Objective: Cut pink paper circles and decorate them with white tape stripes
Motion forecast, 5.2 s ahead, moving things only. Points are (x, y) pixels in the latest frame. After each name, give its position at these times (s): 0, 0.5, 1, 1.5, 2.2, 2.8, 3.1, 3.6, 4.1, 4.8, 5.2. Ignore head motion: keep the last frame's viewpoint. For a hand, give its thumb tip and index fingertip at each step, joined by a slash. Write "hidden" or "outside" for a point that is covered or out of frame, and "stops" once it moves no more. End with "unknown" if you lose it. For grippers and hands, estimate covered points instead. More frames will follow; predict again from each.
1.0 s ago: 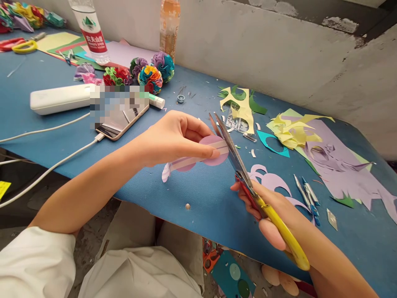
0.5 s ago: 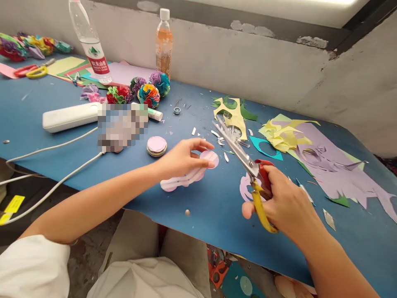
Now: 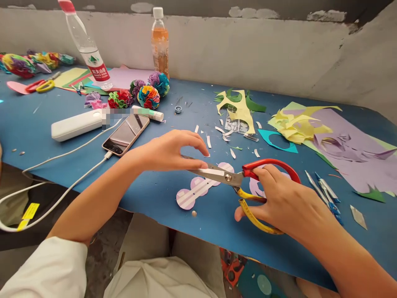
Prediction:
large scissors with red and yellow handles: (239, 179) (237, 176) (252, 159) (250, 158) (283, 147) (281, 149) (280, 148) (284, 151) (265, 153) (241, 168) (246, 167)
left hand: (204, 160)/(205, 158) (206, 151)/(212, 155) (187, 197)/(188, 211) (193, 191)/(197, 202) (217, 160)/(217, 167) (218, 161)/(214, 167) (219, 162)/(233, 157) (217, 164)/(218, 159) (224, 173)/(225, 174) (209, 150)/(204, 151) (210, 145)/(208, 147)
right hand: (235, 197)/(247, 176) (232, 195)/(246, 172) (242, 182)/(253, 158) (240, 181)/(253, 161) (259, 166)/(270, 154) (257, 168)/(272, 163) (257, 172)/(276, 166) (261, 174)/(276, 162) (252, 175)/(269, 156) (239, 187)/(260, 163) (245, 194)/(263, 165)

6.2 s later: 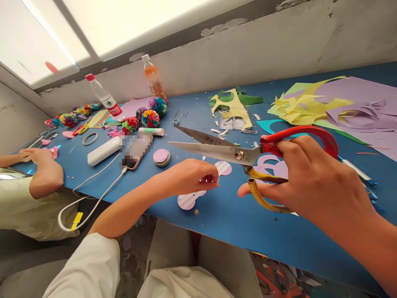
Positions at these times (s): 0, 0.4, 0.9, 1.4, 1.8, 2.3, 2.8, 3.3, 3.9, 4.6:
large scissors with red and yellow handles: (251, 156) (253, 159) (259, 140) (254, 140) (259, 136) (255, 138) (253, 138) (260, 135) (242, 149) (234, 159)
left hand: (215, 185)/(212, 185) (211, 174)/(217, 182) (199, 149)/(192, 148) (218, 166)/(218, 161) (226, 165)/(227, 164) (230, 169)/(230, 172) (229, 173)/(232, 174) (229, 167)/(231, 165) (190, 146)/(193, 145) (196, 154)/(200, 154)
right hand: (242, 183)/(268, 144) (240, 190)/(260, 156) (239, 163)/(261, 147) (240, 162)/(256, 143) (243, 162)/(262, 139) (245, 159)/(260, 142) (242, 164)/(256, 143) (241, 160)/(259, 136) (235, 169)/(258, 148) (233, 173)/(260, 146)

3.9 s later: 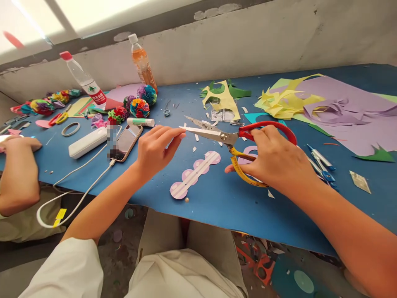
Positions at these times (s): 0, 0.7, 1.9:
large scissors with red and yellow handles: (231, 139) (224, 148) (215, 156)
left hand: (182, 136)/(185, 135) (188, 144)/(192, 144) unknown
right hand: (224, 158)/(245, 138) (222, 162)/(248, 137) (216, 180)/(222, 145)

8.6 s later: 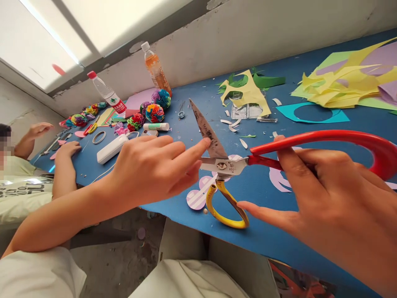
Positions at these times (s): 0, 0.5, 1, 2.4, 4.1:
large scissors with red and yellow handles: hidden (234, 166) (234, 153) hidden (311, 130)
left hand: (198, 159)/(207, 147) (193, 148)/(183, 155) (163, 173)/(166, 175) (158, 185)/(164, 179) unknown

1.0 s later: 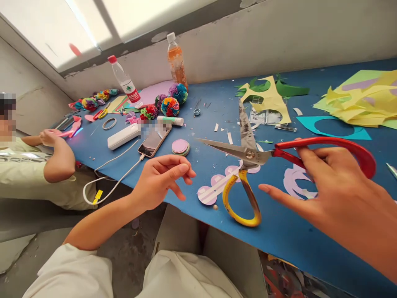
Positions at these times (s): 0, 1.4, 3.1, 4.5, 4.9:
large scissors with red and yellow handles: (257, 156) outside (334, 144) stops
left hand: (191, 165)/(189, 168) (177, 177)/(179, 172) unknown

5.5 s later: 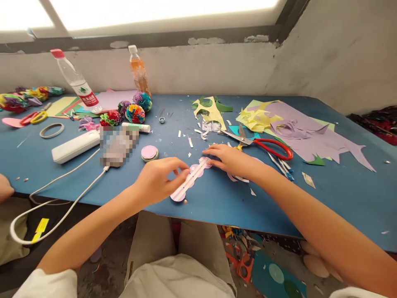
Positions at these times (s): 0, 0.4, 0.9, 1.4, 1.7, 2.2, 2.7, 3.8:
chain of pink paper circles with white tape stripes: (192, 176) (191, 182) (194, 173) (198, 171) (196, 174) (195, 177) (187, 191) (198, 173)
left hand: (191, 170)/(190, 165) (205, 163)/(200, 163) (206, 152)/(204, 156) (205, 155)/(203, 156) (205, 157)/(203, 158) (206, 160)/(206, 162) (205, 165)/(206, 169) (203, 154)/(203, 160)
right hand: (209, 159)/(202, 155) (206, 158)/(205, 161) (208, 150)/(207, 149) (210, 151)/(217, 146) (209, 155)/(208, 150) (210, 157)/(203, 158) (209, 162)/(203, 164) (210, 153)/(211, 146)

